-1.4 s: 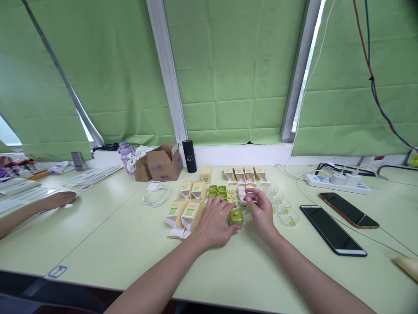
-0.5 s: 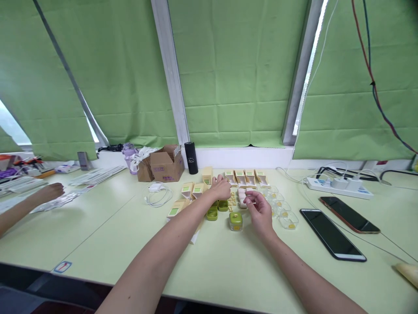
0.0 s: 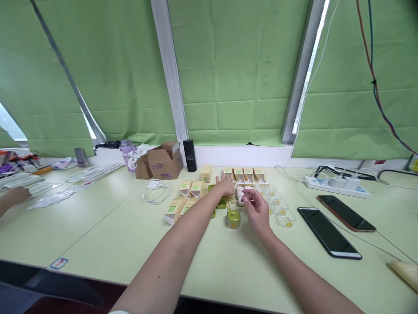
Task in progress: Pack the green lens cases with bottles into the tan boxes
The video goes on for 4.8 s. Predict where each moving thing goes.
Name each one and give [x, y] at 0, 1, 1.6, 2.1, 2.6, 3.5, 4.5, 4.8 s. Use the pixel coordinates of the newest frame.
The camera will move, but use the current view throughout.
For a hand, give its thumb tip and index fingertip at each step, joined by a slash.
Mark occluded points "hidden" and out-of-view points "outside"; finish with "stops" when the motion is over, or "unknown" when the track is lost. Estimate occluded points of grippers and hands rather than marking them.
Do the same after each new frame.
tan box with green label: [228, 175] [237, 173] [244, 185] [233, 197] [226, 198] [217, 186] [226, 192] [227, 192]
left hand: [235, 192]/[234, 188] [210, 210]/[228, 200] [220, 202]/[225, 193] [223, 199]/[227, 185] [221, 207]/[221, 196] [217, 195]/[214, 181] [220, 194]/[217, 184] [219, 195]/[219, 186]
right hand: [244, 196]/[243, 193] [247, 186]/[243, 184] [242, 195]/[246, 185] [240, 206]/[237, 189] [241, 203]/[243, 187] [241, 202]/[241, 188] [237, 204]/[231, 194] [237, 202]/[233, 192]

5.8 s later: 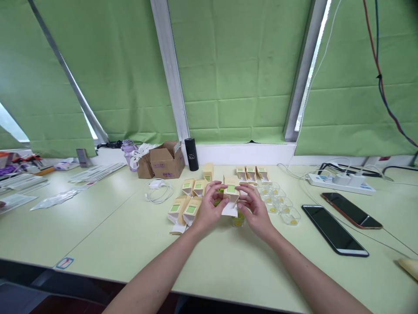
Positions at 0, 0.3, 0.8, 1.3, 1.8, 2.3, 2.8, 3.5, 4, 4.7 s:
left hand: [231, 198]/[228, 188] [231, 198]/[229, 190] [232, 200]/[229, 192] [232, 202]/[231, 188] [239, 216]/[232, 185] [234, 206]/[229, 186] [231, 202]/[226, 187] [231, 201]/[225, 188] [231, 200]/[226, 189] [233, 203]/[226, 190]

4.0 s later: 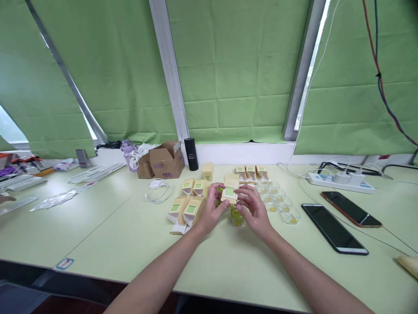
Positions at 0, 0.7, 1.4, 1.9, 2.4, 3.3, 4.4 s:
green lens case with clear base: [237, 217] [237, 217] [237, 217] [237, 217] [237, 217] [237, 217] [247, 208]
tan box with green label: [231, 190] [232, 189] [232, 188] [232, 188] [231, 188] [224, 187] [234, 206]
left hand: [230, 200]/[225, 188] [233, 202]/[226, 190] [233, 199]/[226, 189] [232, 198]/[226, 189] [231, 198]/[226, 190] [228, 195]/[220, 185] [229, 211]/[229, 195]
right hand: [237, 204]/[235, 193] [236, 202]/[236, 192] [236, 201]/[236, 193] [236, 200]/[236, 194] [236, 200]/[236, 193] [236, 208]/[232, 191] [246, 213]/[247, 208]

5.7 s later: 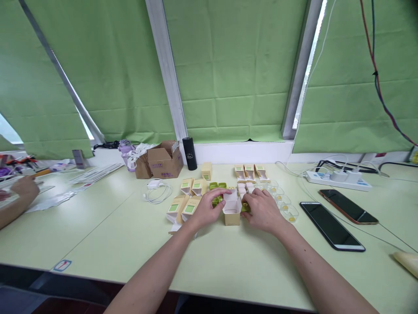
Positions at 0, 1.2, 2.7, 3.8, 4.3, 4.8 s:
green lens case with clear base: [246, 208] [240, 191] [232, 205] [230, 210] stops
left hand: [224, 201]/[232, 194] [219, 208]/[228, 189] stops
right hand: [244, 213]/[246, 206] [242, 193]/[241, 183] [236, 208]/[233, 202] [234, 206]/[232, 208] [235, 206]/[231, 210] [242, 201]/[235, 200]

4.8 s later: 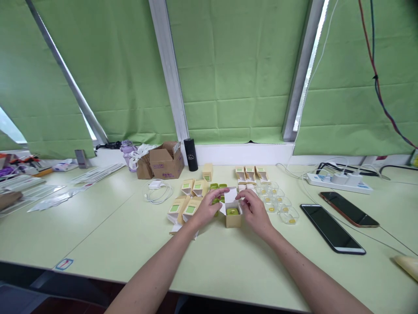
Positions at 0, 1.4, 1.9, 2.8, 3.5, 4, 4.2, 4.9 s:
left hand: [221, 206]/[230, 191] [224, 205]/[230, 191] [227, 205]/[229, 192] [227, 207]/[228, 194] [226, 207]/[226, 194] [227, 207]/[224, 191] [226, 207]/[228, 195] [224, 209]/[230, 204]
right hand: [243, 202]/[236, 201] [246, 204]/[244, 194] [246, 204]/[244, 193] [237, 203]/[240, 194] [234, 206]/[238, 196] stops

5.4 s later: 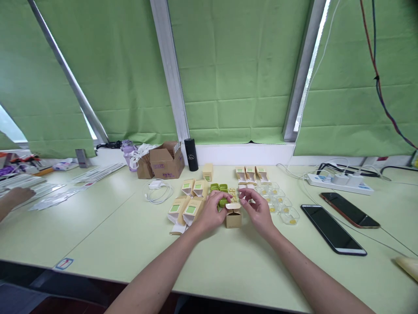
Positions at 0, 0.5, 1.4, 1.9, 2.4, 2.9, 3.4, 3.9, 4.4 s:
right hand: [240, 199]/[238, 193] [237, 208]/[238, 204] [238, 213]/[239, 212] [238, 214]/[238, 214] [238, 215]/[240, 217] [240, 217]/[237, 211] [241, 215]/[236, 201] [247, 215]/[239, 198] [254, 198]/[250, 191]

